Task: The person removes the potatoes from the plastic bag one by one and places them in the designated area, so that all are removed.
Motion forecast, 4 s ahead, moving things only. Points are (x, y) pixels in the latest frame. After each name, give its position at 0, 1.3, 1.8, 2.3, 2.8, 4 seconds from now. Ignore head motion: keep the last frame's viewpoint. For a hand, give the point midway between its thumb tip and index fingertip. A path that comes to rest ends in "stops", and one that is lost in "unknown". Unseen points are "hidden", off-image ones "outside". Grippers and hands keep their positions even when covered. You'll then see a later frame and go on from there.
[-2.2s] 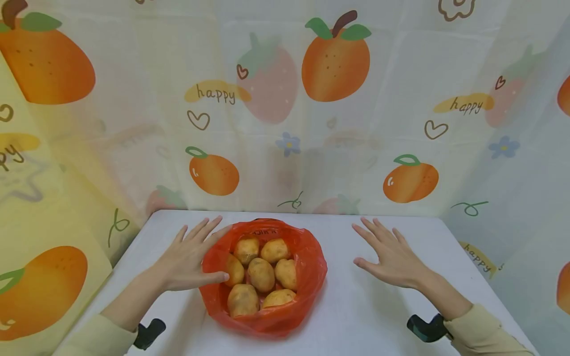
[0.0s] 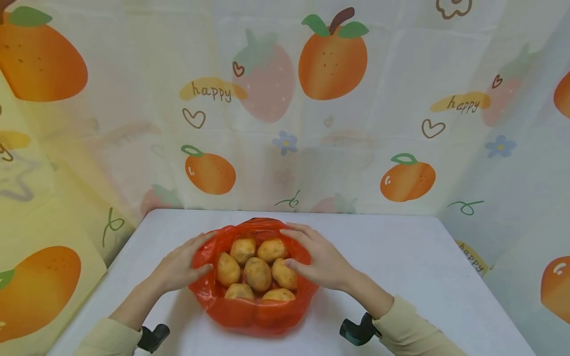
right hand: (277, 246) (269, 253) (273, 258) (275, 263) (277, 265) (278, 269)

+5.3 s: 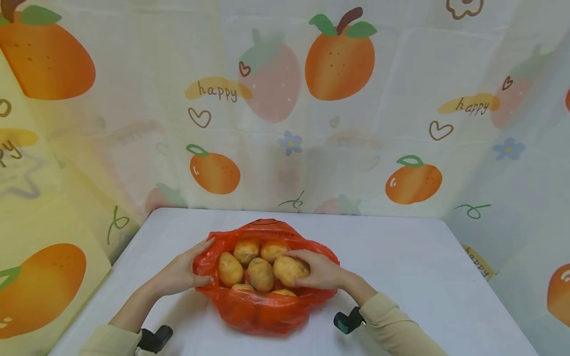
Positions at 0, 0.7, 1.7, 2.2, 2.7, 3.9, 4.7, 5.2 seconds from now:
yellow potato: (290, 271) (303, 249) (325, 228) (334, 229) (334, 235) (331, 242) stops
right hand: (282, 267) (294, 247) (316, 226) (325, 226) (326, 231) stops

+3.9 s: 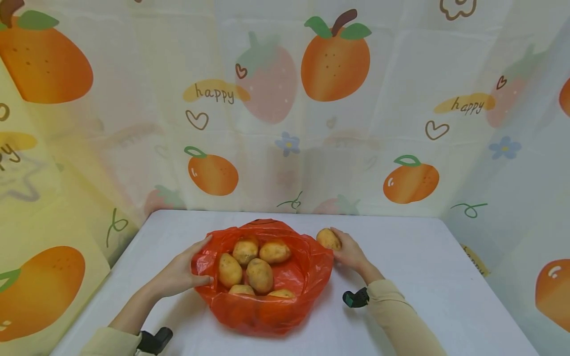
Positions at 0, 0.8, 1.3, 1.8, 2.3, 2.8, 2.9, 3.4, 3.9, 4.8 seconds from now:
right hand: (323, 237) (322, 237) (324, 234) (326, 229) (322, 225) (311, 222) (308, 223) (291, 229) (274, 244) (262, 261)

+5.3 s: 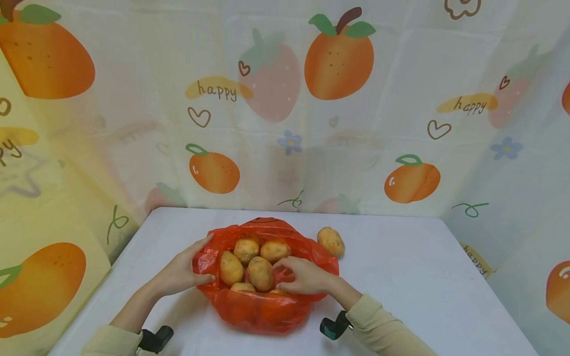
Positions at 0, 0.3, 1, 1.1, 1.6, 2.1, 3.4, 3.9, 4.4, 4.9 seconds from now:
yellow potato: (280, 294) (280, 294) (280, 294) (280, 298) (281, 299) (283, 297) (289, 270) (302, 251) (314, 238) (331, 230)
right hand: (270, 277) (272, 284) (275, 296) (275, 297) (274, 298) (277, 295) (285, 265) (298, 249) (311, 235) (327, 228)

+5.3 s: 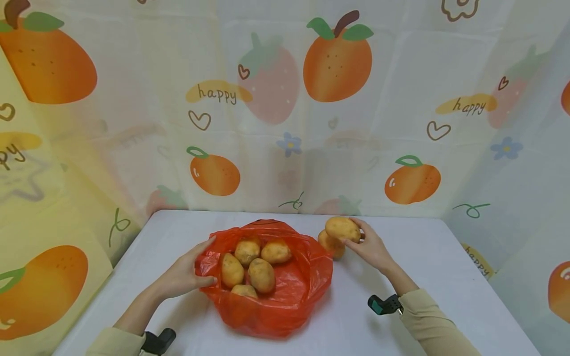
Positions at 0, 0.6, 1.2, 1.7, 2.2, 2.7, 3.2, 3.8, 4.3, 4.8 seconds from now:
yellow potato: (343, 230) (353, 234) (356, 238) (356, 240) stops
right hand: (340, 229) (350, 232) (355, 238) (355, 239) (354, 239) (354, 238) (354, 240) (354, 241) (354, 240) (352, 235)

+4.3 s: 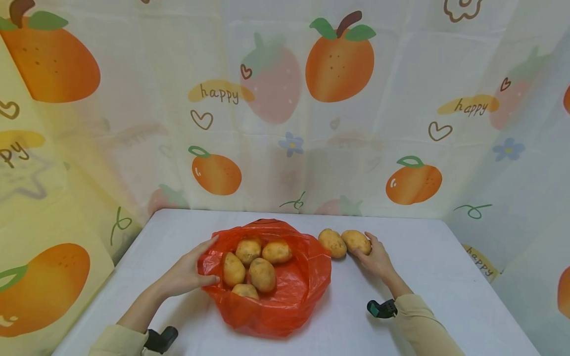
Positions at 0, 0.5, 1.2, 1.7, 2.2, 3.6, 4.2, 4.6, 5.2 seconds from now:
right hand: (355, 240) (353, 235) (336, 224) (317, 224) (297, 232) (266, 265) (262, 269) (259, 270) (256, 271)

